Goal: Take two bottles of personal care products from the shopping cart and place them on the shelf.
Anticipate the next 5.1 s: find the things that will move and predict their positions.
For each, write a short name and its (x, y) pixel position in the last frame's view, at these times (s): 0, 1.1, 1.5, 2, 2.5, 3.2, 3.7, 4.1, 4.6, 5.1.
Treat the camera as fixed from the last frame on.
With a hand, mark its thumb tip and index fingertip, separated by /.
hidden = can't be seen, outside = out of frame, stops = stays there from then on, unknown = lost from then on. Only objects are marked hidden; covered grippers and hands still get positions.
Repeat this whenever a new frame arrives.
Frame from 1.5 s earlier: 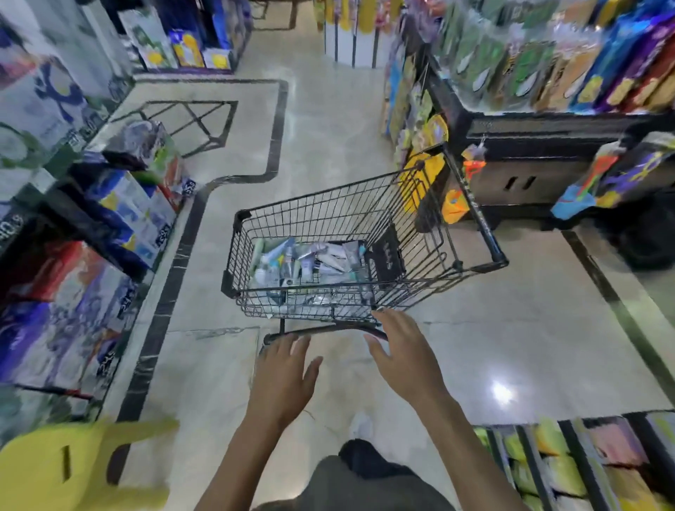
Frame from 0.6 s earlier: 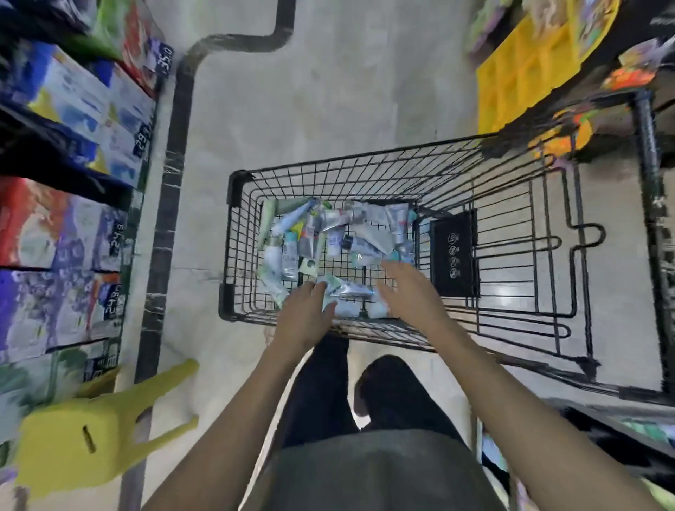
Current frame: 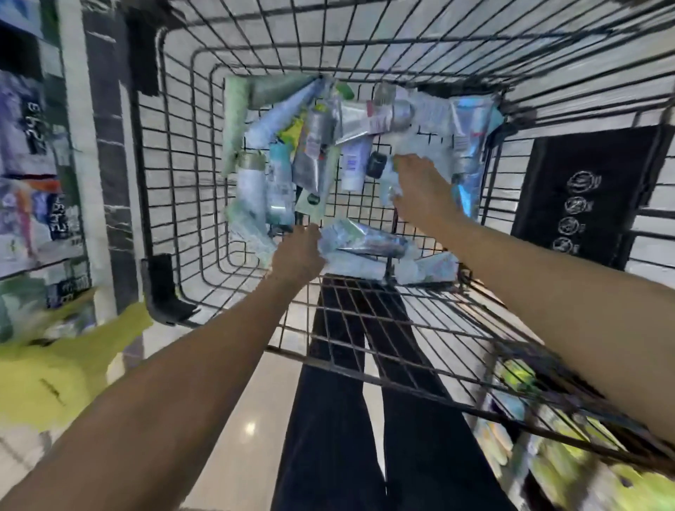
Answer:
white and pale green tube: (335, 236) (408, 268) (669, 479) outside outside outside outside outside outside outside
pale blue L'Oreal Men Expert tube: (401, 169) (621, 253) hidden outside outside outside outside outside outside outside
left hand: (324, 260)/(317, 239) (418, 333)/(444, 311) unknown
right hand: (401, 196)/(398, 170) (603, 291)/(655, 240) unknown

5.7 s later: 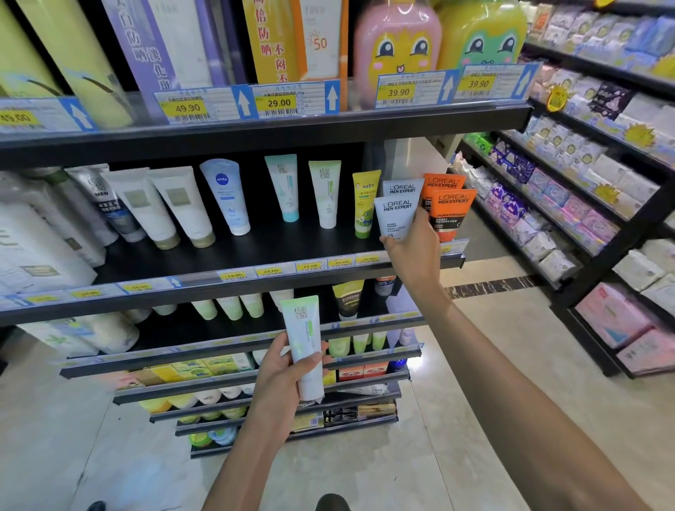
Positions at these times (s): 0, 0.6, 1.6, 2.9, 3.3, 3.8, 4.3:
white and pale green tube: (305, 347) (305, 348) (310, 342) (327, 212) (327, 207) stops
left hand: (321, 359)/(306, 327) (320, 361)/(306, 328) (326, 354)/(310, 323) (337, 225)/(325, 207) (335, 221)/(324, 204) (311, 249)/(299, 232) (194, 500)/(170, 490)
right hand: (384, 239)/(409, 215) (392, 236)/(415, 221) (402, 229)/(413, 221) (361, 256)/(360, 256) (360, 256)/(360, 256) (352, 281)/(348, 262) (244, 469)/(232, 443)

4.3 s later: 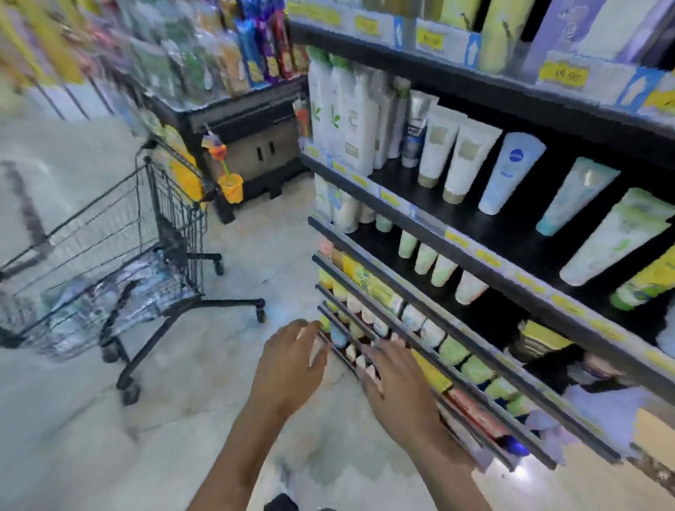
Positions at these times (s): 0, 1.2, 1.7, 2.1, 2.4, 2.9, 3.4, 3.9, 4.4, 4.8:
silver men's face wash tube with blue band: hidden (137, 310) (137, 310) (137, 310) (137, 310) (133, 311) (117, 268) (80, 216) (66, 202) (87, 226)
light green tube with round dark green logo: hidden (72, 326) (72, 326) (72, 326) (72, 326) (74, 325) (62, 288) (14, 234) outside (38, 220)
left hand: (325, 347)/(318, 328) (16, 308)/(12, 305) (19, 271)/(20, 275) (37, 290)/(34, 295) (70, 316)/(59, 322) (78, 329)/(64, 329) (58, 286)/(63, 284) (15, 230)/(19, 233) outside (34, 232)/(38, 214)
right hand: (361, 363)/(363, 342) (64, 273)/(67, 265) (68, 252)/(72, 249) (78, 267)/(83, 265) (120, 295)/(121, 293) (139, 306)/(132, 303) (112, 266)/(112, 266) (74, 213)/(73, 213) (49, 204)/(60, 200) (68, 224)/(87, 218)

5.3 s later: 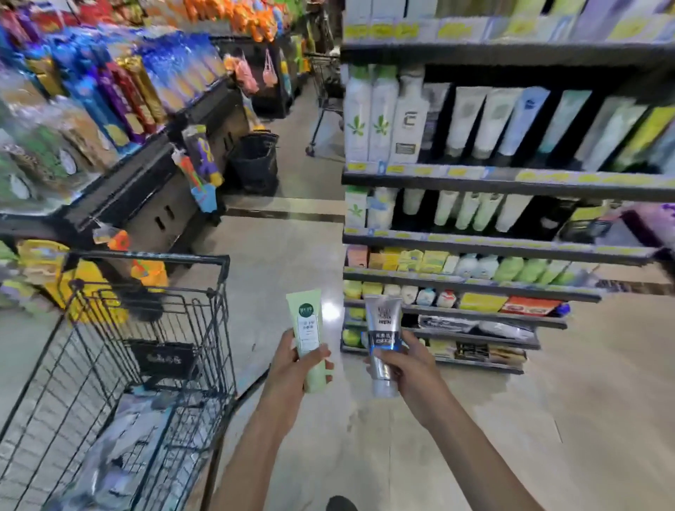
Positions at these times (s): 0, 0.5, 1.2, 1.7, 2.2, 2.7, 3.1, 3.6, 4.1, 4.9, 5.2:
silver men's face wash tube with blue band: (384, 343) (544, 329) (531, 227) (471, 118) (440, 133) (433, 128) (431, 127) (430, 133) stops
light green tube with round dark green logo: (308, 338) (472, 308) (480, 227) (451, 205) (442, 196) (440, 199) (437, 205) (443, 223) (455, 230) (453, 210) (452, 210)
left hand: (326, 353)/(316, 334) (510, 335)/(479, 305) (509, 241)/(485, 223) (474, 219)/(453, 199) (464, 209)/(441, 193) (461, 213)/(438, 196) (455, 220)/(435, 203) (458, 241)/(439, 225) (463, 247)/(448, 237) (456, 226)/(442, 218) (454, 226)/(440, 217)
right hand: (374, 357)/(377, 335) (537, 337)/(539, 318) (526, 233)/(530, 217) (462, 128)/(471, 112) (436, 143)/(442, 125) (430, 136)/(439, 127) (429, 139)/(439, 131) (498, 154)/(494, 149) (493, 242)/(491, 235) (488, 249)/(492, 242) (487, 251)/(491, 241)

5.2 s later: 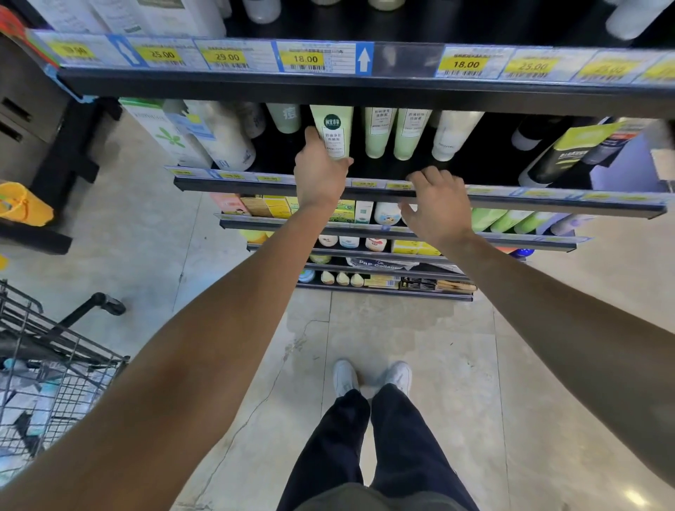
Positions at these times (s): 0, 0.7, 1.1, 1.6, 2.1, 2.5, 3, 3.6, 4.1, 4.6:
left hand: (350, 161)/(325, 145) (310, 205)/(292, 197) (171, 425)/(153, 418) outside outside outside outside outside outside outside
right hand: (406, 203)/(416, 183) (371, 244)/(369, 221) (250, 395)/(227, 357) outside outside outside outside outside outside outside

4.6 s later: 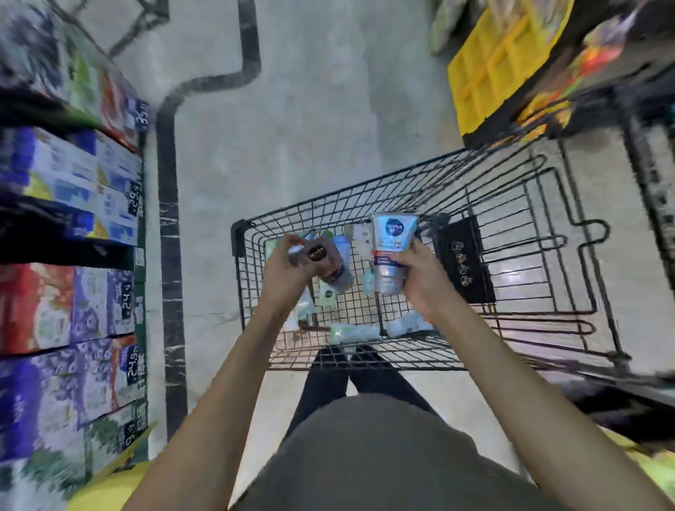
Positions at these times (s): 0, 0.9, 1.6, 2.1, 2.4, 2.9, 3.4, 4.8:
silver Nivea Men tube with orange stripe: (327, 263) (505, 462) outside outside outside outside outside outside
silver Nivea Men tube with red stripe: (391, 252) outside outside outside outside outside outside outside
left hand: (328, 269)/(308, 246) (503, 494)/(508, 450) outside outside outside outside outside outside
right hand: (385, 257)/(382, 241) outside outside outside outside outside outside outside

